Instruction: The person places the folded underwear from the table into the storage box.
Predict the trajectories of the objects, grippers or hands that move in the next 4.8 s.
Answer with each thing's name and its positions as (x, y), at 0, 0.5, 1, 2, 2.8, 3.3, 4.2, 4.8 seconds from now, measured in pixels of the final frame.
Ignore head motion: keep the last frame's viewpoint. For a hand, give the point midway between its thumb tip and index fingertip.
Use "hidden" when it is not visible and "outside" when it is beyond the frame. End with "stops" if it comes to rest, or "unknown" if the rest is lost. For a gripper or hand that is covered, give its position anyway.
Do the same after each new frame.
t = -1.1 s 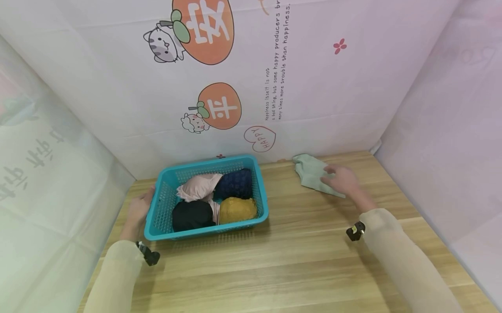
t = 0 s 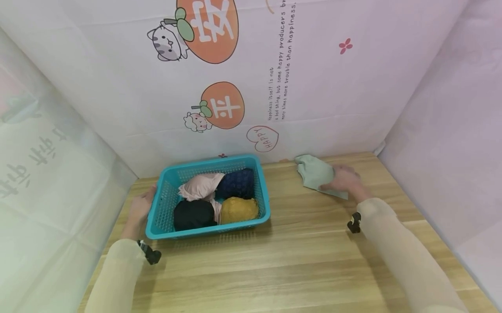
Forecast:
light green folded underwear: (320, 175) (319, 175) (312, 177) (310, 171) (300, 165) (294, 163) (278, 167) (262, 174)
right hand: (331, 178) (330, 180) (328, 184) (329, 180) (320, 174) (314, 173) (296, 173) (280, 178)

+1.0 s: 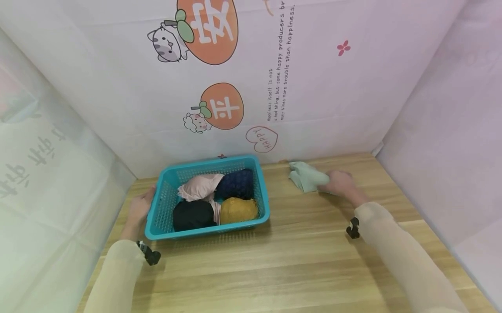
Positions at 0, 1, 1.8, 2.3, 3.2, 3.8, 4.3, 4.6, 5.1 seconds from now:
light green folded underwear: (311, 177) (309, 171) (299, 165) (293, 163) (277, 167) (262, 173) (245, 181) (238, 186) (227, 196)
right hand: (326, 185) (327, 181) (319, 174) (313, 173) (295, 173) (279, 178) (266, 184) (260, 190) (248, 197)

